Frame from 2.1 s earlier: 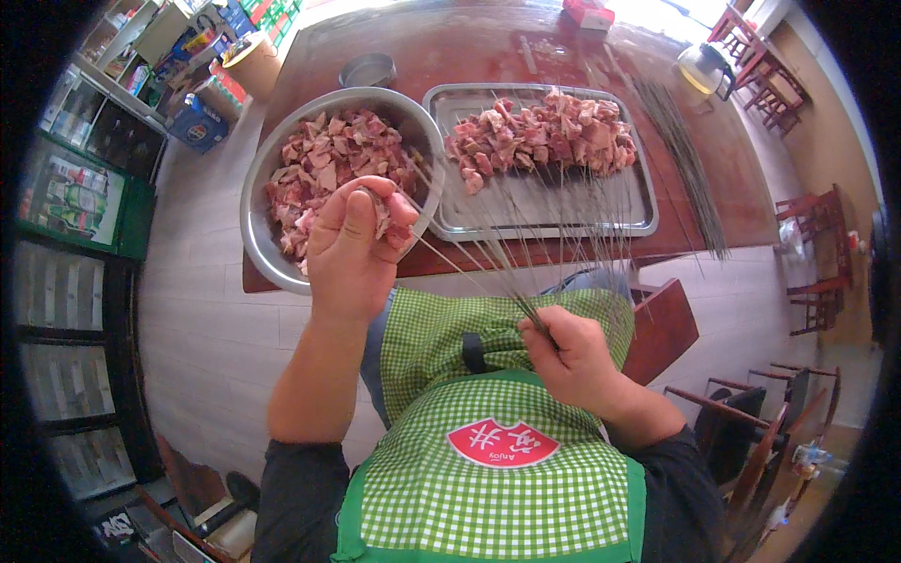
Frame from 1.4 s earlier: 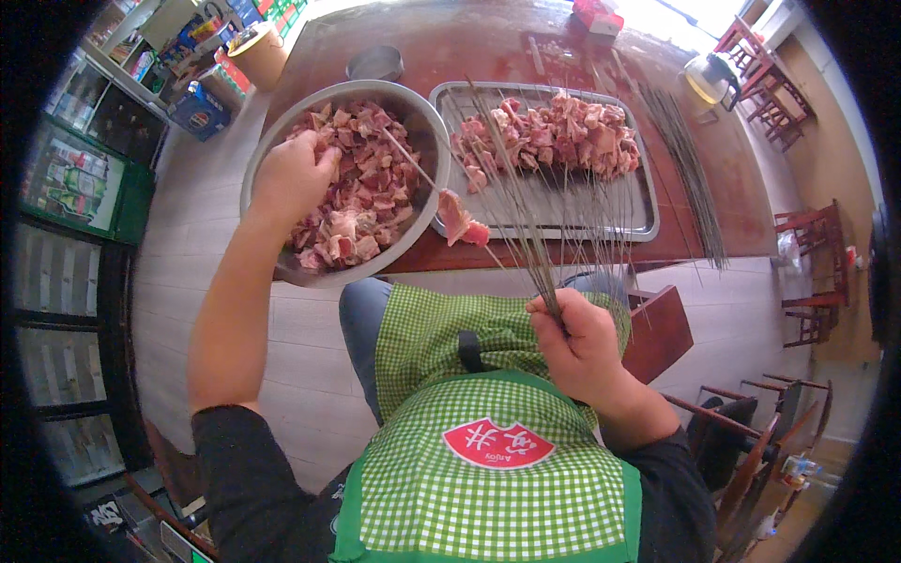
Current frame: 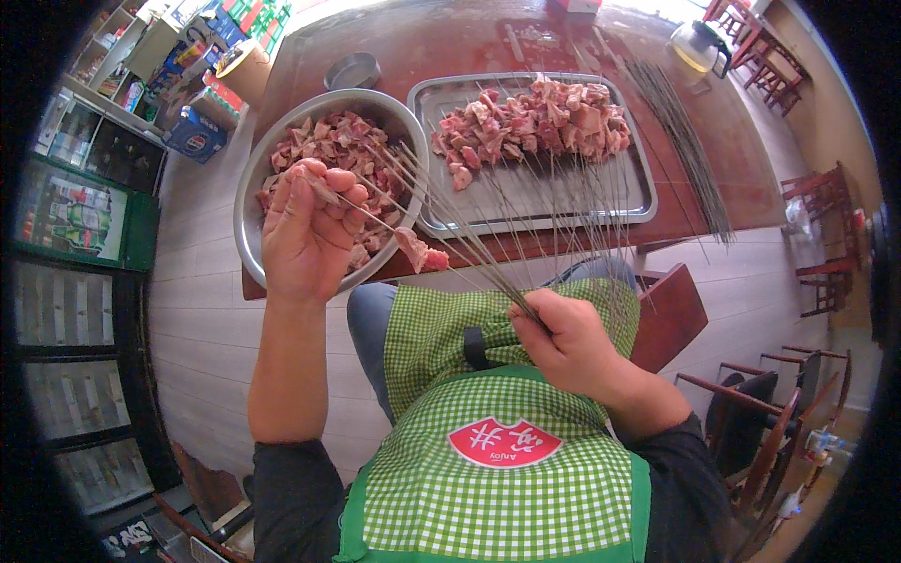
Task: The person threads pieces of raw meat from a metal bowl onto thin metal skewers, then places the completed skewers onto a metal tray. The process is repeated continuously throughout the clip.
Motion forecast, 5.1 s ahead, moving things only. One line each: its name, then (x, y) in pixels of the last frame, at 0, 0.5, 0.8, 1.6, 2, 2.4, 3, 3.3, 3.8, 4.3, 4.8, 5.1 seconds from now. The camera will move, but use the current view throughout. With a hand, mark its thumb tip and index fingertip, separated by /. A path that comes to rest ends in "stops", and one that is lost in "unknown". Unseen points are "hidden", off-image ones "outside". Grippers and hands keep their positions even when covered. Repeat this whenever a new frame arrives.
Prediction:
bundle of thin metal skewers: (476, 251) (473, 250) (469, 249) (516, 227) (506, 235) (466, 251) (477, 242) (475, 243) (464, 247) (474, 241) (468, 244) (465, 245)
single metal skewer: (434, 260) (437, 259) (434, 255) (471, 234) (465, 246) (431, 266) (445, 258) (443, 259) (431, 265) (441, 255) (438, 260) (436, 262)
red and pink meat piece: (421, 253) (424, 252) (423, 250) (462, 228) (456, 239) (424, 260) (438, 253) (436, 254) (424, 260) (433, 249) (430, 255) (429, 259)
pink fatty meat piece: (322, 190) (347, 199) (382, 204) (427, 196) (419, 209) (390, 241) (403, 230) (400, 231) (389, 239) (397, 226) (391, 233) (393, 239)
pale fatty meat chunk: hidden hidden hidden (333, 236) (296, 192) (305, 177) (288, 184) (300, 181) (309, 190) (316, 194) (308, 192) (309, 187)
left hand: (291, 180)/(315, 167) (314, 182)/(338, 176) (335, 186)/(365, 180) (330, 236)/(336, 222) (291, 190)/(302, 182) (303, 191)/(315, 164) (307, 193)/(308, 172) (295, 183)/(302, 164) (306, 192)/(323, 177) (302, 199)/(328, 176) (294, 191)/(311, 175) (289, 191)/(312, 175)
right hand: (517, 321)/(520, 319) (518, 324)/(519, 318) (512, 324)/(513, 318) (530, 305)/(530, 296) (526, 311)/(526, 304) (507, 321)/(508, 315) (517, 315)/(518, 310) (517, 316)/(517, 308) (508, 318)/(509, 312) (509, 307)/(514, 304) (513, 318)/(516, 311) (512, 317)/(516, 312)

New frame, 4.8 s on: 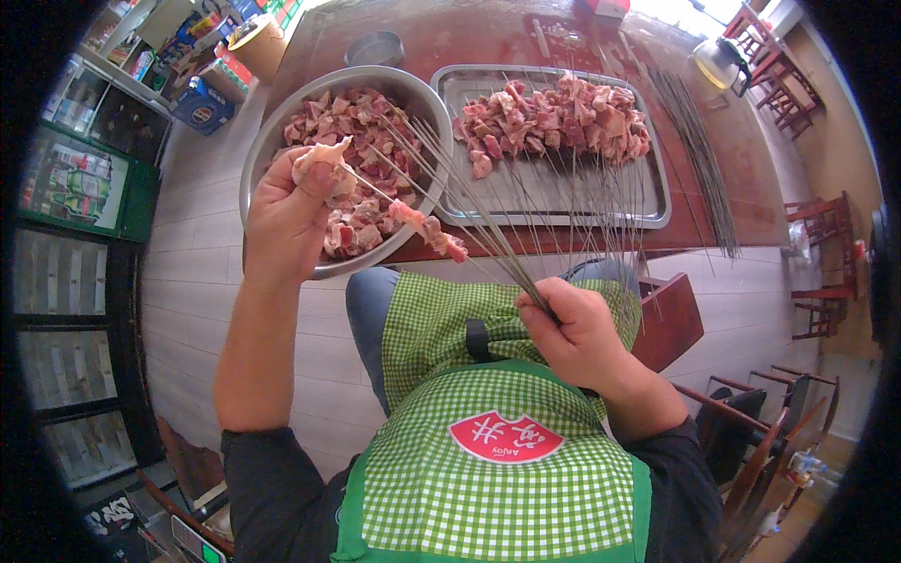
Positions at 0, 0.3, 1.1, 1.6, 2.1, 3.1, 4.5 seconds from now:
bundle of thin metal skewers: (486, 234) (482, 234) (504, 230) (507, 231) (468, 237) (474, 237) (462, 236)
single metal skewer: (453, 248) (451, 249) (469, 242) (472, 244) (437, 252) (444, 252) (443, 199)
red and pink meat piece: (445, 242) (444, 245) (462, 237) (465, 239) (429, 246) (438, 249) (441, 192)
pink fatty meat piece: (407, 215) (408, 223) (428, 209) (430, 209) (394, 224) (401, 229) (407, 158)
pale fatty meat chunk: (324, 166) (326, 160) (341, 205) hidden hidden hidden hidden
small dark pink meat piece: hidden hidden hidden (328, 206) (315, 181) (335, 187) (371, 119)
left hand: (310, 163)/(328, 149) (305, 162)/(331, 148) (340, 239)/(342, 222) (319, 211)/(312, 208) (298, 175)/(309, 149) (311, 181)/(327, 153) (332, 158)/(350, 164)
right hand: (526, 313)/(528, 306) (524, 311)/(527, 306) (536, 307)/(535, 298) (537, 310)/(537, 301) (513, 312)/(515, 307) (520, 307)/(524, 304) (504, 305)/(485, 268)

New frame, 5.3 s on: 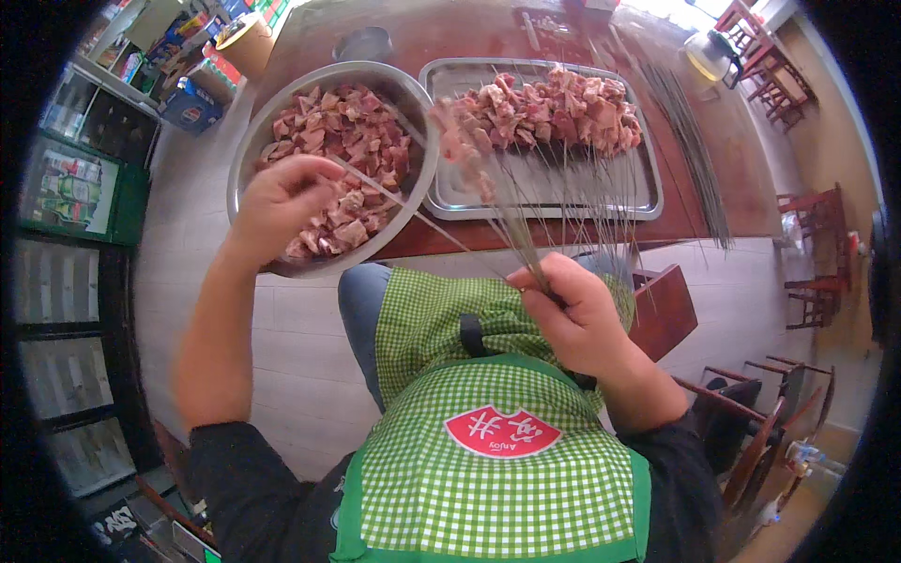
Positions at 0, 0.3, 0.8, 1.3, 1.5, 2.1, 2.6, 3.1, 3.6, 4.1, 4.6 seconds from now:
bundle of thin metal skewers: (510, 214) (472, 224) (489, 220) (495, 221) (494, 221) (480, 205) (503, 203) (515, 202) (472, 217) (492, 218) (490, 217)
single metal skewer: (486, 187) (460, 196) (480, 190) (487, 189) (486, 188) (466, 165) (480, 167) (493, 171) (460, 189) (478, 185) (477, 182)
single metal skewer: (429, 222) (410, 240) (424, 236) (433, 235) (431, 234) (421, 221) (435, 208) (449, 206) (416, 229) (429, 225) (428, 223)
red and pink meat piece: (480, 180) (454, 191) (474, 184) (481, 182) (480, 181) hidden hidden hidden (454, 182) (472, 179) (469, 174)
pink fatty meat piece: (459, 145) (430, 164) (451, 157) (458, 155) (457, 154) hidden hidden hidden hidden hidden hidden
small dark pink meat piece: (445, 117) (413, 135) (438, 127) (445, 120) (443, 119) (421, 93) (435, 89) (453, 100) (413, 126) (437, 119) (436, 114)
pale pink meat piece: (327, 187) (311, 180) (321, 184) (336, 183) (336, 181) (374, 187) (397, 174) (422, 178) (392, 210) (404, 206) (403, 203)
meat piece with white fat: hidden hidden hidden hidden hidden hidden hidden (316, 184) (302, 147) (317, 161) (333, 169)
left hand: (328, 190)/(338, 178) (299, 179)/(297, 159) (297, 188)/(300, 163) (311, 186)/(312, 170) (313, 185)/(320, 170) (353, 186)/(368, 175) (306, 160)/(314, 143) (312, 186)/(320, 177) (287, 153)/(296, 127) (290, 163)/(295, 144) (303, 165)/(316, 150)
right hand: (529, 297)/(520, 283) (512, 302)/(507, 291) (523, 294)/(518, 287) (524, 294)/(521, 286) (523, 293)/(522, 288) (509, 279)/(507, 272) (516, 272)/(512, 263) (533, 275)/(526, 269) (510, 285)/(505, 278) (515, 285)/(514, 276) (514, 283)/(512, 277)

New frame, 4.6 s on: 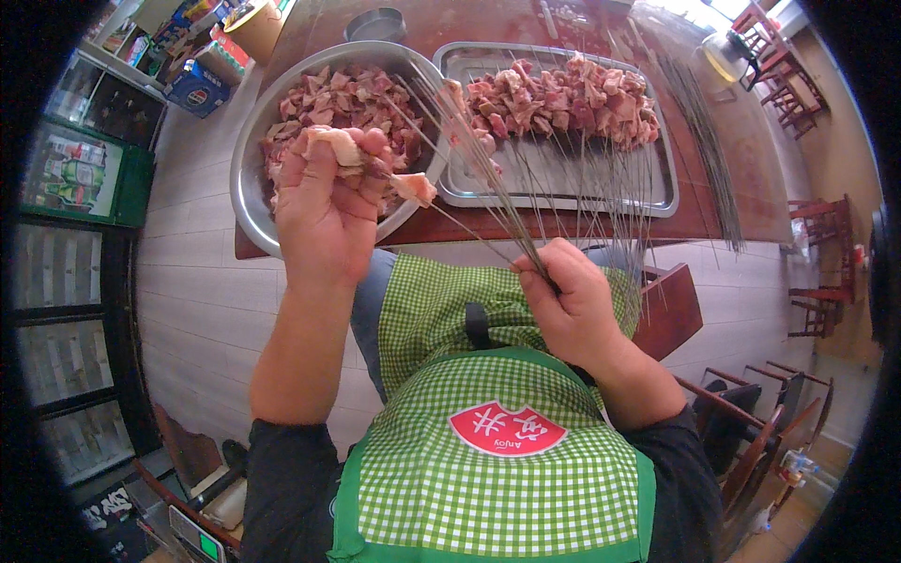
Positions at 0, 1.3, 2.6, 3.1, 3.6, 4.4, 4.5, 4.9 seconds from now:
bundle of thin metal skewers: (504, 205) (515, 185) (475, 205) (469, 213) (468, 211) (483, 206) stops
single metal skewer: (491, 169) (491, 151) (466, 173) (463, 183) (464, 184) (480, 175) (481, 174) (484, 164)
single metal skewer: (439, 210) (449, 201) (428, 230) (426, 239) (428, 237) (439, 228) (439, 227) (440, 219)
red and pink meat piece: (484, 160) (490, 143) (460, 166) (457, 177) (457, 177) (472, 168) (473, 166) (474, 158)
small dark pink meat piece: (452, 97) (452, 70) (417, 99) (413, 116) (411, 109) (429, 97) (430, 94) (431, 82)
pale pink meat piece: (414, 187) (446, 201) (444, 237) (444, 248) (443, 246) (457, 239) (458, 239) (457, 230)
meat piece with white fat: (342, 149) (410, 161) (399, 204) (402, 217) (402, 216) (412, 207) (414, 207) (421, 199)
small brownish meat piece: hidden hidden (289, 145) (288, 152) (321, 164) (349, 178) (351, 179) (370, 177)
left hand: (310, 144)/(325, 129) (379, 160)/(408, 145) (279, 157)/(297, 135) (272, 167)/(305, 137) (302, 171)/(331, 154) (296, 163)/(332, 147) (303, 163)/(339, 148) (358, 172)/(393, 147)
right hand: (526, 275)/(524, 269) (521, 260)/(520, 253) (516, 283)/(509, 274) (514, 290)/(508, 279) (515, 290)/(509, 280) (522, 276)/(518, 272) (522, 276)/(518, 270) (522, 273)/(515, 265)

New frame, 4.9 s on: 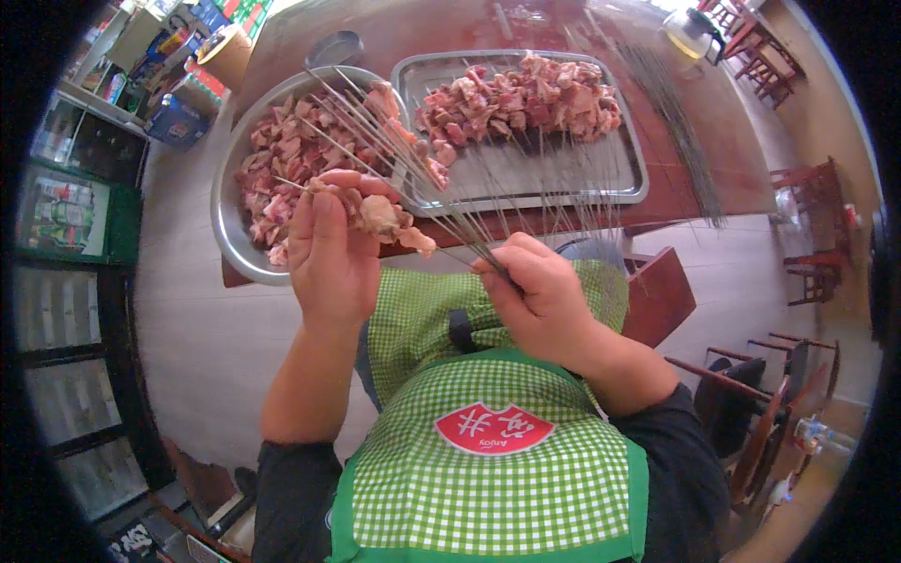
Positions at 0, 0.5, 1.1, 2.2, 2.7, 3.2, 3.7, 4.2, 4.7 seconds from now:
bundle of thin metal skewers: (443, 208) (586, 102) (670, 149) (511, 201) (462, 210) stops
single metal skewer: (436, 175) (544, 124) (511, 152) hidden hidden hidden hidden hidden hidden
single metal skewer: (401, 232) (529, 126) (481, 162) hidden hidden hidden hidden hidden hidden
pale pink meat piece: (417, 241) (532, 108) (470, 122) hidden hidden hidden hidden hidden hidden
meat piece with white fat: (379, 215) (506, 76) (462, 94) hidden hidden hidden hidden hidden hidden
small brownish meat piece: (335, 198) (497, 30) (474, 69) stops
red meat chunk: hidden hidden hidden (277, 166) (272, 166) (274, 165) (276, 174) (274, 172) (295, 181)
left hand: (319, 197)/(349, 169) (341, 193)/(344, 152) (242, 139)/(252, 121) (282, 163)/(274, 167) (251, 161)/(276, 140) (258, 164)/(279, 147) (252, 163)/(284, 142) (253, 177)/(273, 144) (274, 180)/(293, 163)
right hand: (490, 276)/(481, 268) (562, 189)/(566, 180) (652, 205)/(619, 204) (538, 282)/(533, 268) (502, 297)/(507, 289) (495, 301)/(510, 290) (488, 297)/(497, 288) stops

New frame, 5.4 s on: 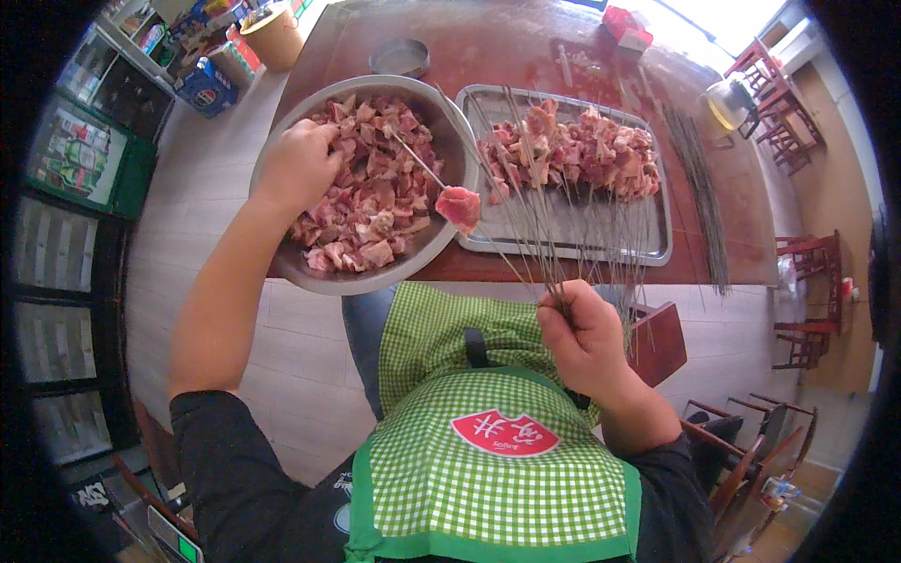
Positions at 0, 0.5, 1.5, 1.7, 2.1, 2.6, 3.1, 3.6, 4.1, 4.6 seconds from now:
bundle of thin metal skewers: (538, 236) (532, 244) (499, 256) (498, 257) (517, 259) (570, 235) (538, 235) (503, 238) (497, 246) (493, 251)
single metal skewer: (479, 229) (474, 240) (447, 258) (448, 257) (472, 253) (521, 237) (491, 235) (462, 243) (456, 251) (452, 254)
red meat chunk: (458, 207) (453, 218) (427, 242) (427, 241) (450, 226) (518, 219) (489, 232) (461, 242) (454, 251) (452, 254)
pink marbled meat chunk: hidden hidden (349, 167) (355, 174) (426, 190) (500, 186) (468, 204) (438, 215) (431, 230) (430, 233)
small pink meat piece: hidden hidden hidden hidden hidden hidden hidden (338, 133) (368, 152) (372, 165)
left hand: (342, 146)/(333, 137) (347, 147)/(335, 140) (319, 165)/(349, 156) (328, 174)/(355, 163) (399, 186)/(431, 181) (418, 168)/(420, 139) (351, 144)/(349, 134) (321, 135)/(352, 123) (338, 150)/(377, 153) (340, 161)/(376, 166)
right hand: (542, 313)/(546, 307) (542, 321)/(547, 312) (529, 326)/(533, 319) (527, 327)/(533, 320) (529, 326)/(537, 321) (565, 307)/(570, 306) (550, 312)/(555, 307) (532, 315)/(539, 310) (529, 321)/(534, 316) (526, 323)/(534, 319)

